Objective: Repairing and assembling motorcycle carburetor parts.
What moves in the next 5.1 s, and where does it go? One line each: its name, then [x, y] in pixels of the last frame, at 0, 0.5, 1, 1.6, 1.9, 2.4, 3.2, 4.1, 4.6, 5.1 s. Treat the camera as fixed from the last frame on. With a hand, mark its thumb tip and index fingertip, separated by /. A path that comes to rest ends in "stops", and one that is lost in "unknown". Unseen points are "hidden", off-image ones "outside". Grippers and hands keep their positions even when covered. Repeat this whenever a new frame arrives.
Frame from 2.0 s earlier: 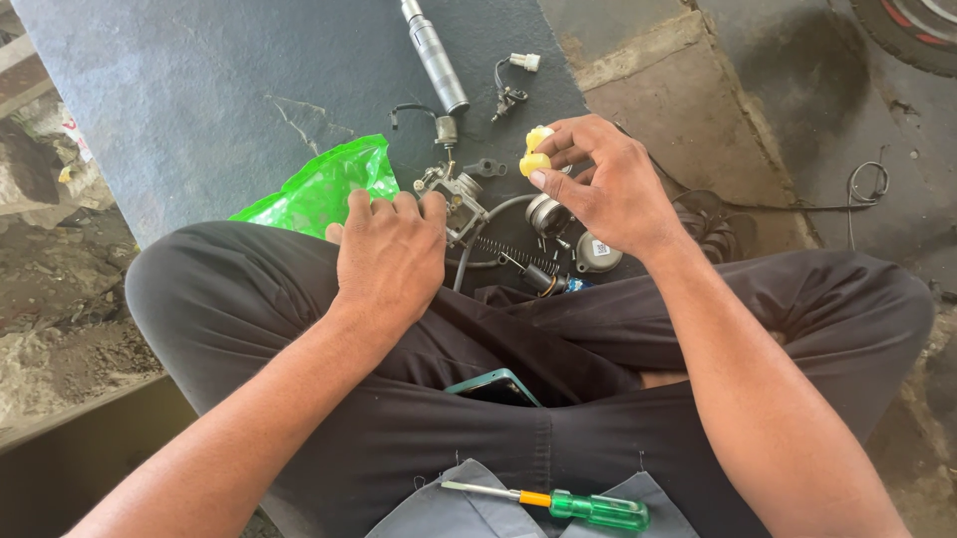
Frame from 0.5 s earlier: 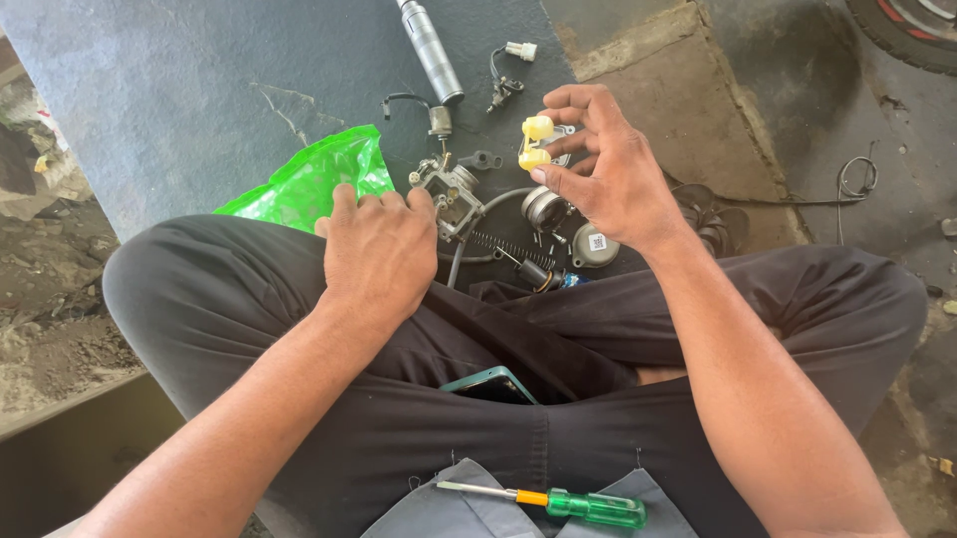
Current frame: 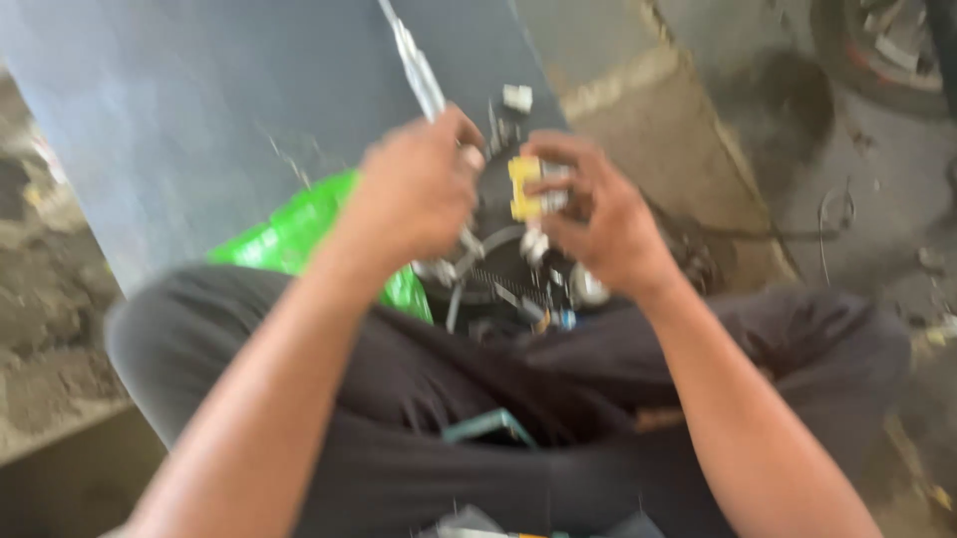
yellow plastic carburetor float: [525, 188] [512, 190] [532, 177] [457, 86] [456, 68] [471, 76] [526, 127] [523, 137] [525, 176] [527, 233]
round intake collar with metal clamp: [537, 242] [537, 242] [537, 242] [528, 255] [541, 189] [471, 178] hidden hidden hidden hidden
left hand: [467, 154]/[457, 147] [499, 182]/[514, 161] [516, 171]/[519, 171] [441, 90]/[444, 84] [434, 68]/[436, 64] [445, 74]/[458, 68] [507, 117]/[510, 111] [503, 122]/[518, 111] [505, 159]/[530, 139] [521, 217]/[554, 204]
right hand: [530, 227]/[537, 149] [507, 222]/[513, 150] [525, 215]/[537, 137] [546, 258]/[528, 230] [556, 202]/[550, 181] [486, 174]/[503, 169] [549, 269]/[550, 259] [564, 270]/[566, 266] [575, 359]/[578, 363] [582, 226]/[583, 212]

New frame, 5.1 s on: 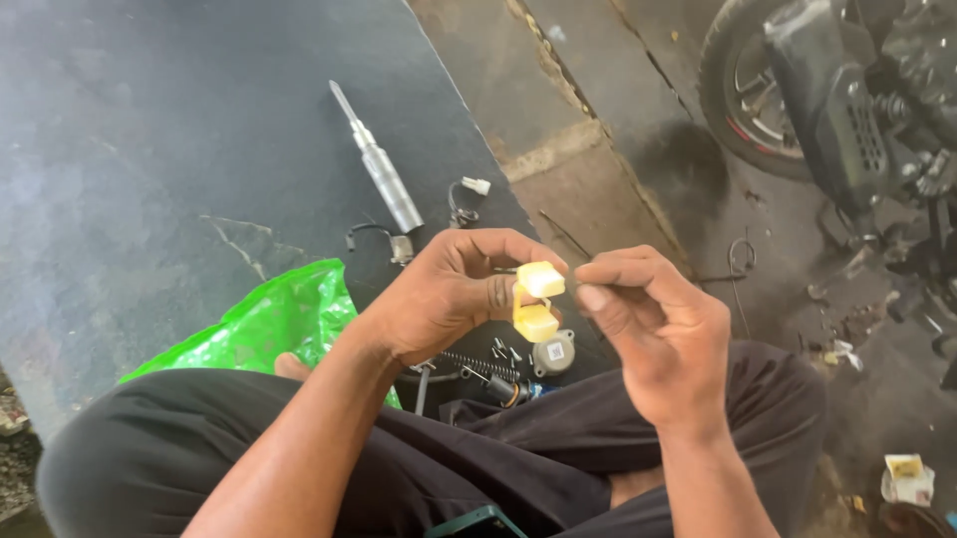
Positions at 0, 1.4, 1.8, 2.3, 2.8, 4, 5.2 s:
yellow plastic carburetor float: [537, 300] [560, 308] [566, 309] [569, 318] [561, 299] [527, 275] [573, 247]
left hand: [535, 287]/[558, 271] [549, 296]/[563, 277] [554, 295]/[564, 276] [558, 306]/[575, 282] [533, 309]/[565, 252] [482, 272]/[476, 243] [479, 316]/[479, 324]
right hand: [588, 294]/[588, 281] [573, 300]/[626, 278] [573, 300]/[622, 282] [584, 302]/[621, 258] [590, 299]/[595, 252] [502, 307]/[549, 245] [549, 283]/[586, 226]

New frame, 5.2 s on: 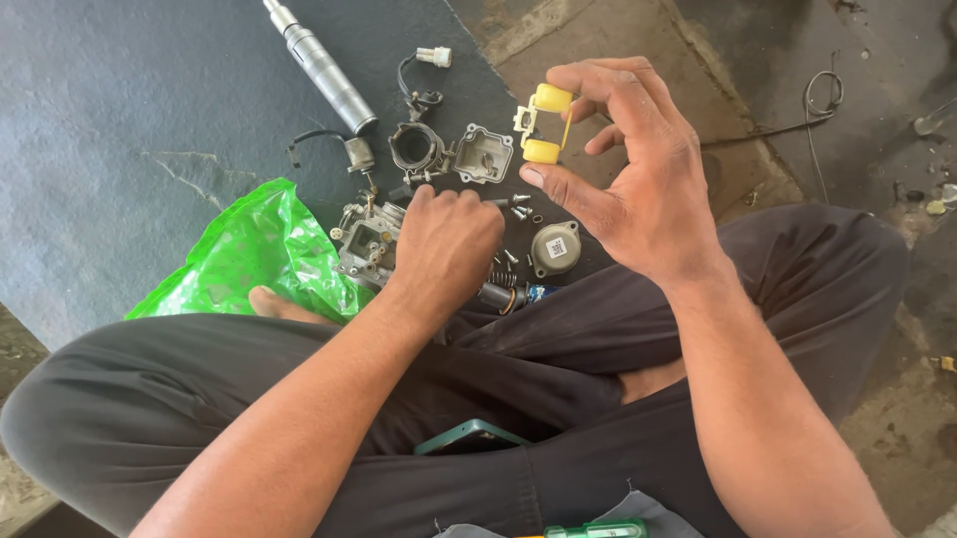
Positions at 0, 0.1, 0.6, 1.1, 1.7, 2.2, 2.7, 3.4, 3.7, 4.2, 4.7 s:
yellow plastic carburetor float: [544, 124] [542, 124] [548, 126] [549, 128] [548, 128] [544, 128] [542, 134] [511, 167] [509, 169] [503, 174] [498, 174]
left hand: [478, 230]/[478, 239] [489, 248]/[483, 253] [484, 249]/[486, 253] [483, 257]/[487, 258] [494, 255]/[494, 258] [493, 249]/[495, 252] [470, 216]/[467, 207] [480, 136]/[480, 125] [483, 138]/[480, 130] [480, 145]/[475, 134] [473, 155]/[469, 145]
right hand: [521, 175]/[557, 91] [521, 174]/[554, 92] [522, 175]/[559, 95] [525, 177]/[563, 95] [521, 180]/[562, 95] [524, 177]/[559, 94] [525, 181]/[553, 97] [510, 212]/[504, 117] [506, 216]/[500, 123] [503, 217]/[497, 125] [495, 215]/[489, 126]

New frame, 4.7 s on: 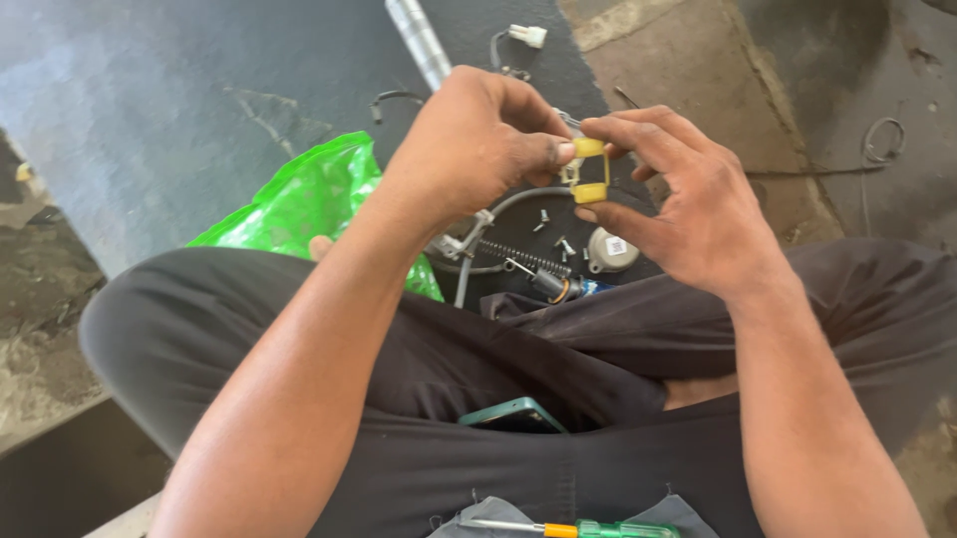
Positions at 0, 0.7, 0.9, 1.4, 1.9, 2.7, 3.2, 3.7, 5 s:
yellow plastic carburetor float: [588, 170] [483, 239] [459, 246] [452, 240] [446, 243] [449, 240] [451, 239] [453, 234] [489, 218]
metal carburetor body with hoses: [464, 236] [464, 236] [454, 220] [456, 229] [465, 228] [468, 232] [467, 232] [470, 228] [455, 215]
left hand: [566, 149]/[561, 140] [378, 232]/[373, 226] [397, 239]/[400, 225] [400, 239]/[410, 222] [404, 235]/[408, 205] [413, 231]/[413, 198] [415, 234]/[411, 202] [408, 238]/[414, 210] [410, 247]/[409, 235]
right hand: [578, 211]/[587, 122] [492, 274]/[470, 198] [474, 280]/[442, 207] [481, 271]/[436, 207] [475, 273]/[428, 211] [475, 269]/[425, 213] [473, 269]/[426, 211] [477, 266]/[430, 205] [513, 252]/[469, 188]

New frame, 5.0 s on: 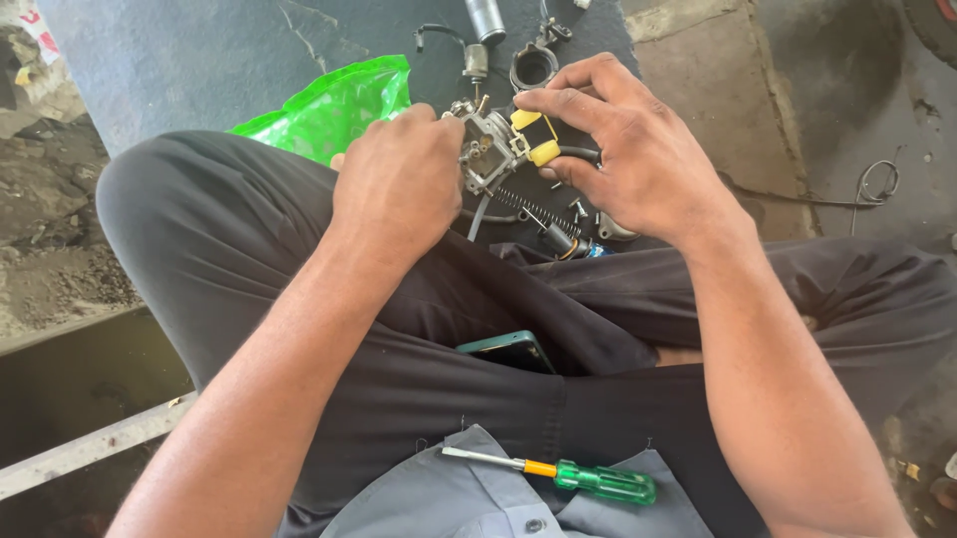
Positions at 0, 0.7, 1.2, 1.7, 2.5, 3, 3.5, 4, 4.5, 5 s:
yellow plastic carburetor float: [534, 136] [532, 137] [530, 140] [530, 142] [536, 156] [538, 188] [541, 192] [543, 192] [541, 197] [538, 200]
metal carburetor body with hoses: [487, 146] [491, 141] [492, 143] [486, 146] [498, 153] [505, 180] [506, 186] [518, 191] [517, 195] [520, 199]
left hand: [443, 166]/[443, 154] [446, 165]/[445, 152] [447, 165]/[442, 148] [445, 172]/[430, 147] [452, 179]/[452, 155] [471, 192]/[468, 171] [469, 201]/[462, 174] [478, 203]/[486, 173] [474, 201]/[482, 171] [482, 199]/[492, 170]
right hand: [549, 177]/[520, 99] [545, 179]/[518, 101] [544, 179]/[516, 101] [546, 181]/[519, 105] [547, 195]/[527, 123] [549, 224]/[526, 152] [554, 232]/[531, 156] [550, 230]/[533, 156] [554, 233]/[538, 162] [546, 235]/[533, 163]

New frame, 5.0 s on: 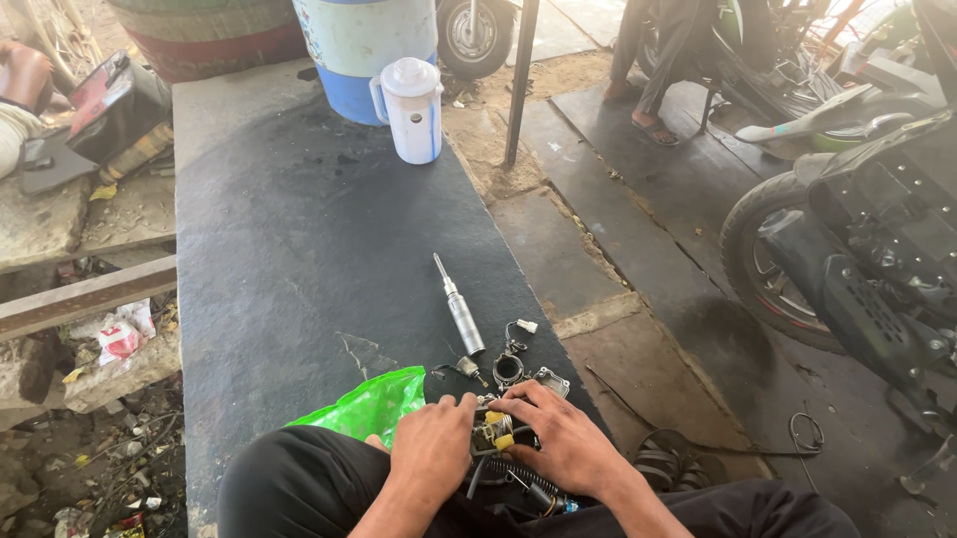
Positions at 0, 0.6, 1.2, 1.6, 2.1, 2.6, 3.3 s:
yellow plastic carburetor float: [498, 430] [496, 432] [488, 429] [469, 405] stops
metal carburetor body with hoses: [484, 430] [482, 428] [475, 424] [465, 406] stops
left hand: [457, 433]/[462, 411] [453, 430]/[455, 420] [447, 429]/[452, 416] [437, 406]/[441, 397] [435, 402]/[434, 401] stops
right hand: [507, 457]/[491, 405] [504, 459]/[490, 409] [501, 454]/[488, 407] [478, 430]/[466, 380] [473, 431]/[462, 385] stops

